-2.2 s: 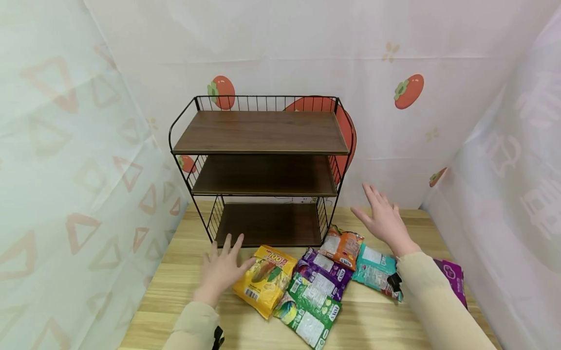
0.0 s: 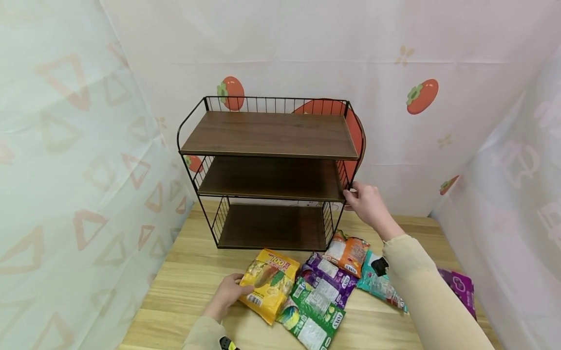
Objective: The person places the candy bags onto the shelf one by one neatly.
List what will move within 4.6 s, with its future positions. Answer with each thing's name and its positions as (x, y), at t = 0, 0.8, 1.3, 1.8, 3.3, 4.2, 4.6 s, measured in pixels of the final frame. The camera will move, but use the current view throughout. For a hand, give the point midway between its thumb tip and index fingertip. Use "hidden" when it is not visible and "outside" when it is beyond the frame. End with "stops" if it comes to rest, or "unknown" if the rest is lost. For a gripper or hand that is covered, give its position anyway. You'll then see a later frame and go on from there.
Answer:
yellow mango candy bag: (269, 283) (270, 283) (268, 279) (262, 271) (270, 273) (277, 289) (274, 286)
left hand: (243, 284) (241, 282) (242, 275) (240, 262) (251, 287) (264, 310) (266, 322)

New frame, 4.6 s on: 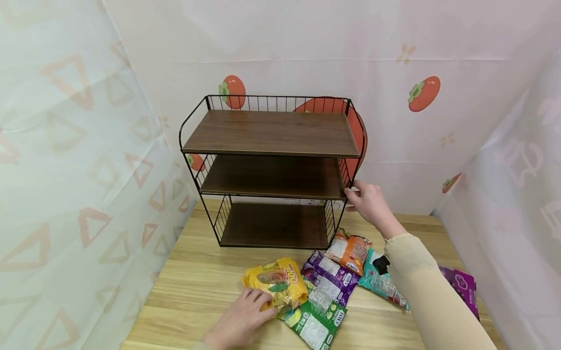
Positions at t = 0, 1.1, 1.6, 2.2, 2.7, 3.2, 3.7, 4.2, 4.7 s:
yellow mango candy bag: (276, 284) (276, 289) (276, 291) (276, 292) (275, 292) (273, 295) (274, 297) (277, 297) (279, 290)
left hand: (268, 319) (258, 274) (258, 280) (257, 285) (258, 286) (256, 287) (257, 284) (257, 283) (257, 277)

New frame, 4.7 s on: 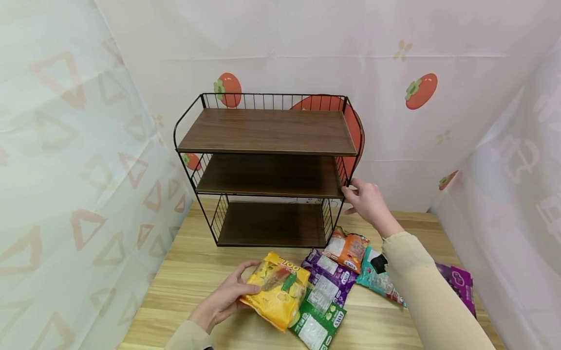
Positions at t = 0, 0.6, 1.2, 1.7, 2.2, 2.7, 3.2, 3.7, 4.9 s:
yellow mango candy bag: (277, 290) (279, 274) (278, 259) (270, 241) (258, 223) (242, 204) (229, 182) (224, 165) (214, 135)
left hand: (254, 277) (254, 263) (249, 250) (238, 234) (222, 218) (204, 201) (191, 181) (185, 165) (177, 137)

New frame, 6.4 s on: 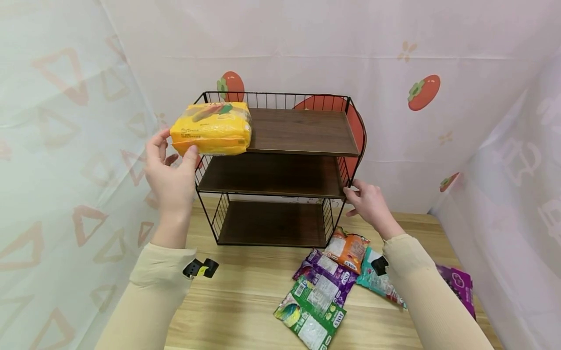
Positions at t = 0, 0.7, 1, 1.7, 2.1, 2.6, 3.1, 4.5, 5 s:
yellow mango candy bag: (211, 127) (211, 128) (211, 127) (214, 124) (216, 122) (218, 119) stops
left hand: (179, 137) (216, 149) (221, 150) (221, 149) (223, 146) (223, 143) (224, 142) (213, 143) (182, 156)

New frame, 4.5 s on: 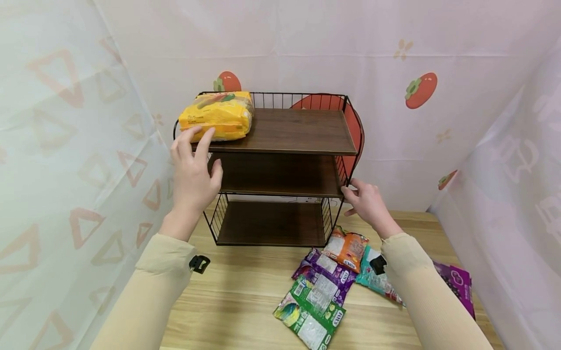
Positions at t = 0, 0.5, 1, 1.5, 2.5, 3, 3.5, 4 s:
left hand: (209, 143) (179, 156) (186, 170) (186, 173) stops
right hand: (339, 190) (339, 190) (339, 189) (339, 188) (339, 186) (339, 186) (351, 189) (384, 211)

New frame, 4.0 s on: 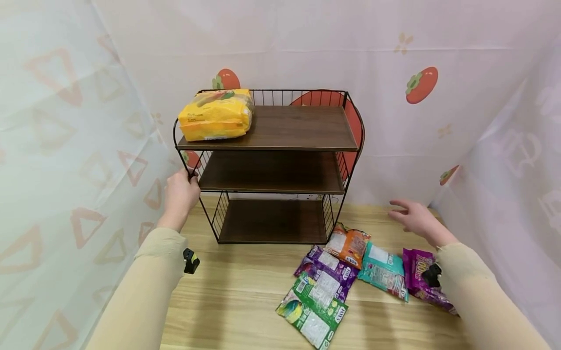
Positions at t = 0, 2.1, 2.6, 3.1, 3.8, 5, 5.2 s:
magenta grape candy bag: (430, 279) (432, 288) (437, 288) (443, 287) (435, 265) (426, 271) (428, 272)
right hand: (386, 207) (438, 279) unknown

